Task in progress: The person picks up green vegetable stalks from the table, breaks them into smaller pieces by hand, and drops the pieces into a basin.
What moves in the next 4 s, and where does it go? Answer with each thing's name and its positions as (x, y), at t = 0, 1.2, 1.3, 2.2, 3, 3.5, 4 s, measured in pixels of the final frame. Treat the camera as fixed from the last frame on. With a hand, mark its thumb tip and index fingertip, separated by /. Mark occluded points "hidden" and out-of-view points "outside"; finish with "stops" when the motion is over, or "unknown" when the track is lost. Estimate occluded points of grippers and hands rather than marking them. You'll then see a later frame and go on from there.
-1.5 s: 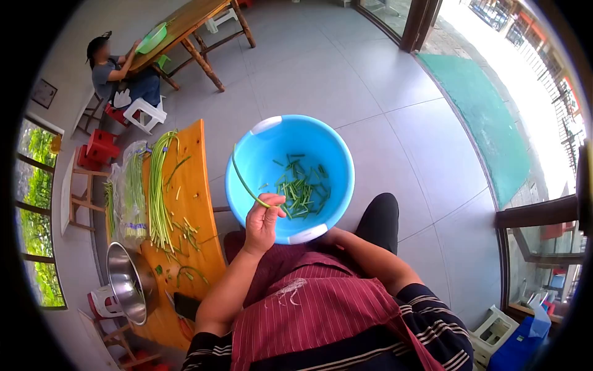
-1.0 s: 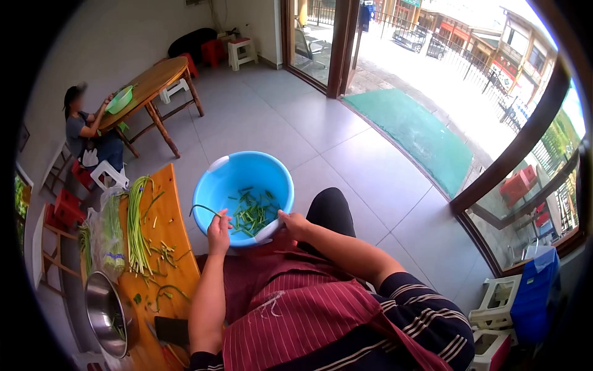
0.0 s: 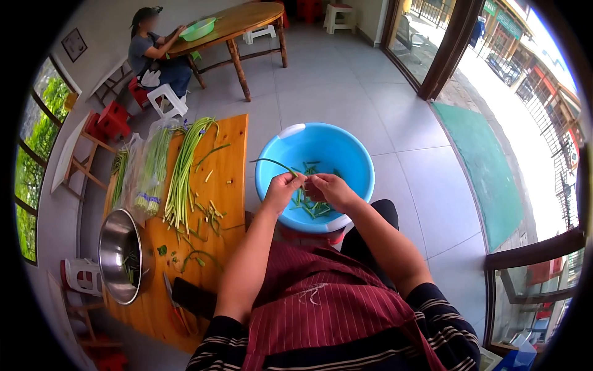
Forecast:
green garlic scape: (284, 167) (283, 164) (284, 167) (282, 169) (278, 161) (277, 163) (282, 143)
left hand: (303, 175)/(305, 177) (302, 170)/(305, 172) (310, 179)/(311, 178) (309, 179)/(314, 184) (305, 176)/(315, 174) (297, 168)/(304, 169) (314, 185)/(313, 181)
right hand: (314, 176)/(304, 181) (312, 186)/(310, 192) (314, 185)/(312, 191) (322, 204)/(322, 206) (316, 176)/(307, 178) (311, 187)/(305, 193) (316, 186)/(315, 193)

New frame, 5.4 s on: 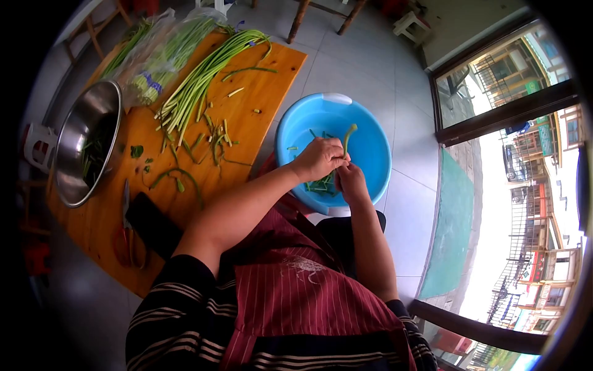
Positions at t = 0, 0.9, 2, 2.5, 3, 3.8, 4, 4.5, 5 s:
green garlic scape: (347, 142) (337, 127) (335, 122) (334, 124) (351, 188) (341, 137) (342, 134) (335, 137) (341, 145)
left hand: (345, 157)/(346, 156) (345, 153)/(346, 158) (342, 148)/(344, 152) (340, 141)/(344, 143) (348, 177)/(353, 175) (343, 153)/(346, 156) (344, 152)/(345, 154) (339, 142)/(343, 144) (342, 150)/(346, 153)
right hand: (337, 165)/(332, 171) (343, 164)/(336, 164) (346, 162)/(337, 157) (341, 165)/(333, 170) (343, 166)/(336, 167) (345, 164)/(335, 163) (341, 166)/(333, 170) (343, 168)/(337, 174) (353, 161)/(343, 160)

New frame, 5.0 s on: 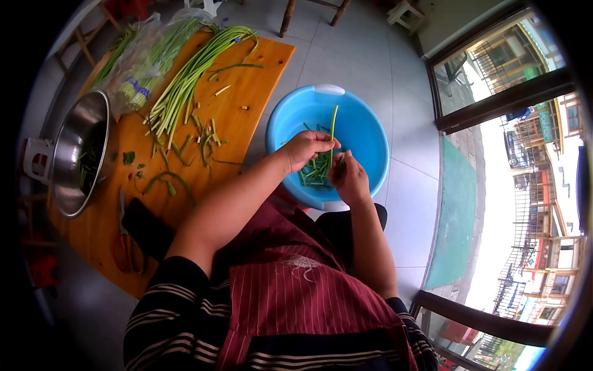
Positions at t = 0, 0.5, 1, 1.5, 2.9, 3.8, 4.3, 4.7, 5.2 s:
green garlic scape: (333, 137) (329, 145) (326, 147) (329, 148) (332, 156) (337, 165) (337, 168) stops
left hand: (334, 143)/(338, 145) (331, 132)/(335, 131) (319, 124)/(321, 129) (330, 133)/(332, 136) (335, 145)/(336, 148) (333, 166)/(334, 164) (333, 165)/(334, 163) (333, 164)/(331, 168) (337, 169)/(336, 173)
right hand: (346, 153)/(336, 153) (331, 162)/(324, 166) (332, 169)/(329, 171) (339, 154)/(336, 146) (333, 166)/(340, 144) (341, 167)/(338, 173) (343, 170)/(339, 174) (341, 171)/(341, 166) (344, 172)/(342, 170)

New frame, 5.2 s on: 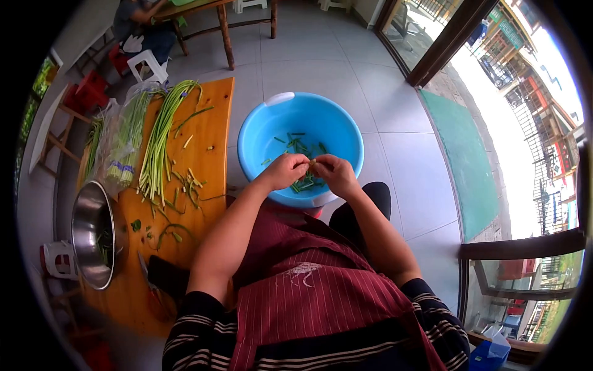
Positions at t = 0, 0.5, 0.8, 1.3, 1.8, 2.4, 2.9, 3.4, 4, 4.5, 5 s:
long curved garlic scape: hidden hidden hidden hidden (91, 126) (114, 21) (289, 133) (264, 137) (269, 136) (283, 143) (273, 134)
left hand: (306, 165)/(309, 169) (303, 173)/(300, 171) (225, 150)/(220, 151) (157, 171)/(148, 174) (77, 143)/(82, 144) (106, 88)/(111, 78) (295, 144)/(296, 140) (284, 146)/(283, 144) (279, 143)/(282, 143) (287, 147)/(293, 148) (276, 141)/(282, 138)
right hand: (314, 164)/(313, 164) (337, 145)/(336, 143) (330, 160)/(328, 157) (325, 170)/(321, 169) (327, 170)/(323, 169) (324, 171)/(320, 171) (315, 168)/(304, 171) (305, 162)/(301, 168) (209, 179)/(202, 170) (302, 147)/(292, 152) (296, 165)/(290, 170)

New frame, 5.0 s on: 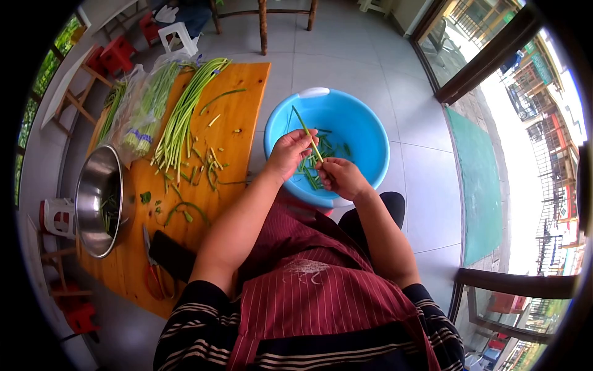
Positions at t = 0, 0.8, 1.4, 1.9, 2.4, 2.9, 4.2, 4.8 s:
long curved garlic scape: (306, 128) (266, 133) (282, 95) (266, 152) (286, 104) (284, 108) (316, 223) (329, 255)
left hand: (308, 136)/(314, 134) (306, 135)/(311, 135) (314, 146)/(321, 148) (323, 149)/(324, 146) (313, 140)/(317, 142) (281, 120)/(277, 113) (322, 171)/(323, 178) (310, 226)/(308, 227)
right hand: (323, 164)/(316, 168) (322, 164)/(317, 167) (320, 153)/(312, 157) (322, 151)/(317, 156) (328, 150)/(321, 151) (319, 151)/(314, 157) (350, 170)/(352, 157) (336, 232)/(331, 233)

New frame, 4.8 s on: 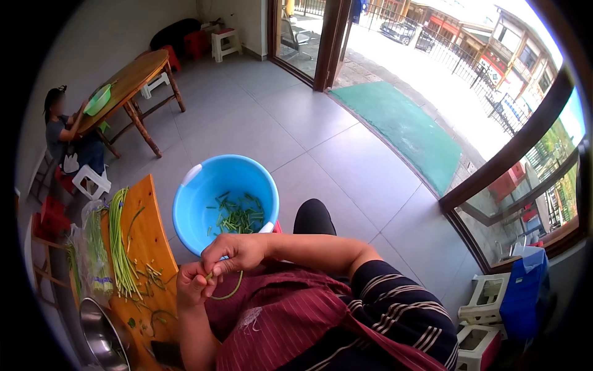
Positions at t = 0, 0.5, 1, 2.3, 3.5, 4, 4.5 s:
long curved garlic scape: (230, 294) (220, 291) (203, 311) (243, 182) (190, 207) (185, 210) (195, 214)
pile of green stalk trimmings: (152, 276) (152, 276) (152, 276) (143, 323) (142, 306) stops
left hand: (197, 282)/(208, 282) (191, 273)/(196, 271) (186, 292)/(195, 288) (138, 283)/(137, 281) (203, 215)/(205, 214) (198, 215)/(200, 215) (204, 218)/(205, 218)
right hand: (216, 277)/(219, 278) (182, 241)/(183, 239) (159, 256)/(157, 252) (251, 198)/(245, 207) (240, 268)/(231, 260) (289, 182)/(289, 179) (269, 218)/(267, 220)

